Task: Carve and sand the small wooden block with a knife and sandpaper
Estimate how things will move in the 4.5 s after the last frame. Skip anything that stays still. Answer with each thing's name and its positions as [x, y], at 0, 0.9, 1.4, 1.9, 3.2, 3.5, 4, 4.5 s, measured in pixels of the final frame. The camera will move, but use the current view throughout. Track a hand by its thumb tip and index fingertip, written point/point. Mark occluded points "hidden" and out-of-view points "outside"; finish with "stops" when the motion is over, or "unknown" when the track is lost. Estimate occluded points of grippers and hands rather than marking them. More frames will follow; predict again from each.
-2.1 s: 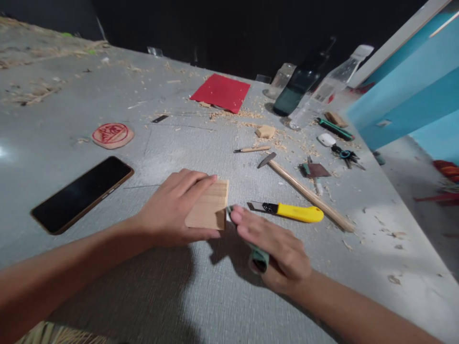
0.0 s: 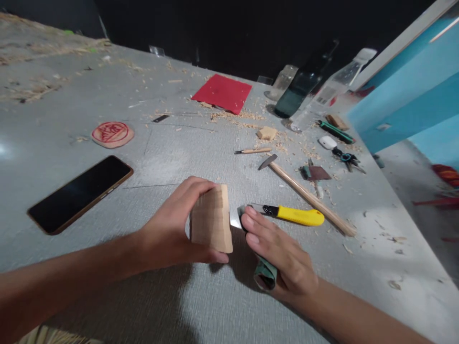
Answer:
small wooden block: [212, 219] [215, 235] [214, 224] [215, 213] [221, 219] [216, 223] [217, 212] [220, 211]
green-backed sandpaper: hidden [248, 293] [227, 214] [256, 335] [276, 214] [231, 214] [304, 269] [243, 193]
left hand: [226, 260]/[220, 191] [219, 268]/[225, 199] [220, 250]/[228, 188] [221, 247]/[226, 176] [225, 250]/[222, 204] [224, 251]/[221, 205] [223, 247]/[223, 195] [229, 247]/[225, 191]

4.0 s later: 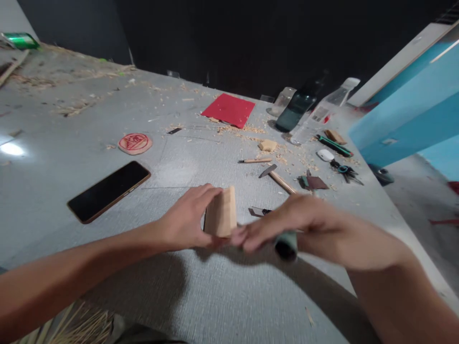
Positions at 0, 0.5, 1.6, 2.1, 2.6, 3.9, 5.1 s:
small wooden block: [221, 212] [224, 211] [219, 212] [219, 218] [221, 229] [210, 198] [193, 174]
green-backed sandpaper: [284, 244] [243, 194] [254, 176] [232, 203] [229, 216] [231, 217] [245, 179]
yellow utility knife: [267, 213] [267, 213] [267, 213] [267, 213] [267, 213] [267, 213] [296, 219]
left hand: [226, 243]/[227, 198] [231, 242]/[229, 194] [223, 237]/[226, 192] [225, 241]/[222, 203] [228, 250]/[222, 211] [219, 220]/[213, 190] [178, 162]/[204, 157]
right hand: [269, 232]/[240, 244] [239, 202]/[220, 185] [250, 180]/[239, 165] [235, 206]/[213, 192] [245, 218]/[212, 206] [240, 222]/[208, 210] [284, 220]/[281, 208]

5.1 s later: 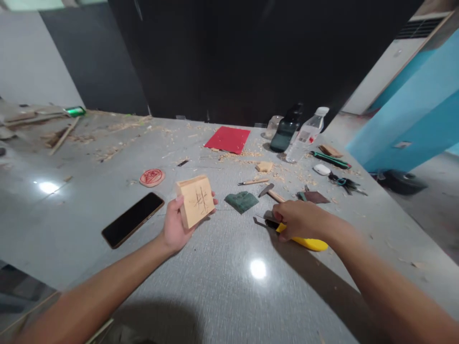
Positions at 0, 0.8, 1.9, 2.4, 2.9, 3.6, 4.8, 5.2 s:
small wooden block: [196, 201] [214, 204] [222, 217] [230, 234] [242, 243] [223, 228] [235, 238] [222, 210]
yellow utility knife: [294, 235] [277, 215] [262, 234] [269, 239] [293, 188] [261, 228] [255, 214] [267, 216]
left hand: [183, 192]/[205, 185] [223, 217]/[226, 201] [230, 239]/[223, 197] [236, 256]/[231, 209] [239, 269]/[243, 219] [217, 252]/[222, 215] [228, 233]/[231, 221] [218, 219]/[220, 207]
right hand: [285, 237]/[280, 225] [268, 190]/[256, 195] [255, 237]/[266, 245] [263, 238]/[267, 245] [283, 190]/[290, 199] [247, 232]/[262, 238] [241, 213]/[256, 228] [254, 219]/[267, 224]

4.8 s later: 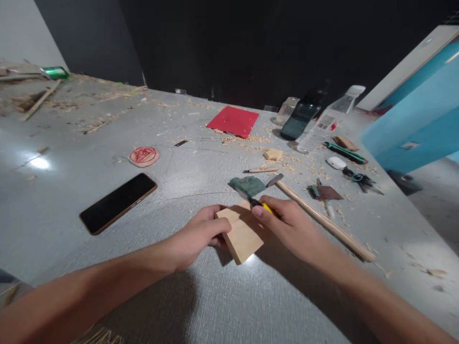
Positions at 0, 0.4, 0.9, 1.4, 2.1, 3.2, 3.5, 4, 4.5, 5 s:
small wooden block: [240, 233] [227, 200] [228, 205] [228, 202] [223, 200] [226, 205] [224, 201] [252, 252] [217, 187] [219, 193]
yellow utility knife: [265, 207] [279, 211] [275, 215] [271, 202] [265, 211] [272, 219] [269, 210] [302, 162] [270, 190] [267, 203]
left hand: [232, 228]/[235, 213] [222, 211]/[224, 196] [238, 215]/[229, 195] [239, 216]/[230, 197] [235, 210]/[224, 192] [237, 213]/[224, 196] [237, 213]/[223, 192] [253, 244]/[239, 211] [227, 197]/[216, 180] [230, 198]/[221, 182]
right hand: [251, 205]/[266, 223] [263, 212]/[279, 220] [276, 217]/[270, 217] [274, 201]/[268, 198] [252, 214]/[266, 218] [257, 218]/[275, 227] [256, 211]/[268, 214] [283, 167]/[289, 181] [256, 189]/[266, 202] [252, 202]/[267, 211]

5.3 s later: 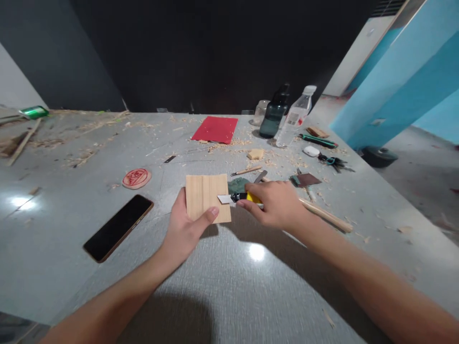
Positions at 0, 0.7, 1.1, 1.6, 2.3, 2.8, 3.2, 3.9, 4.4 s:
small wooden block: [208, 199] [211, 200] [218, 204] [221, 202] [217, 200] [219, 203] [221, 211] [223, 235] [219, 224]
yellow utility knife: [250, 197] [256, 189] [245, 210] [246, 203] [255, 188] [245, 207] [252, 221] [267, 203] [261, 193]
left hand: [221, 205]/[205, 190] [214, 202]/[208, 192] [225, 216]/[216, 198] [227, 213]/[219, 201] [223, 210]/[213, 196] [224, 213]/[216, 199] [227, 218]/[218, 202] [226, 231]/[230, 211] [218, 216]/[222, 197]
right hand: [237, 200]/[249, 199] [240, 189]/[257, 200] [232, 211]/[248, 216] [231, 206]/[247, 206] [241, 189]/[258, 199] [232, 210]/[248, 216] [229, 217]/[245, 229] [248, 209]/[255, 211] [260, 170]/[249, 167]

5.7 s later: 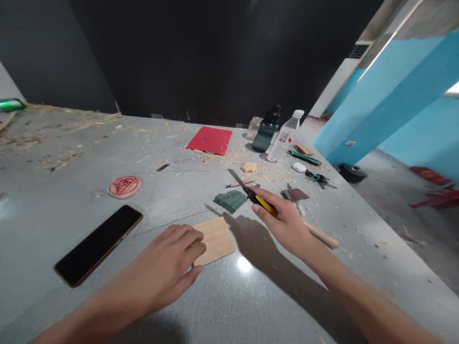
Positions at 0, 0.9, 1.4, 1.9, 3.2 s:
small wooden block: [211, 241] [224, 250] [225, 256] stops
yellow utility knife: [261, 201] [253, 260] [252, 259] stops
left hand: [200, 262]/[208, 254] [210, 284]/[224, 271] [213, 306]/[223, 276] [211, 291]/[222, 279] [208, 272]/[221, 272]
right hand: [253, 203]/[244, 191] [253, 263]/[242, 252] unknown

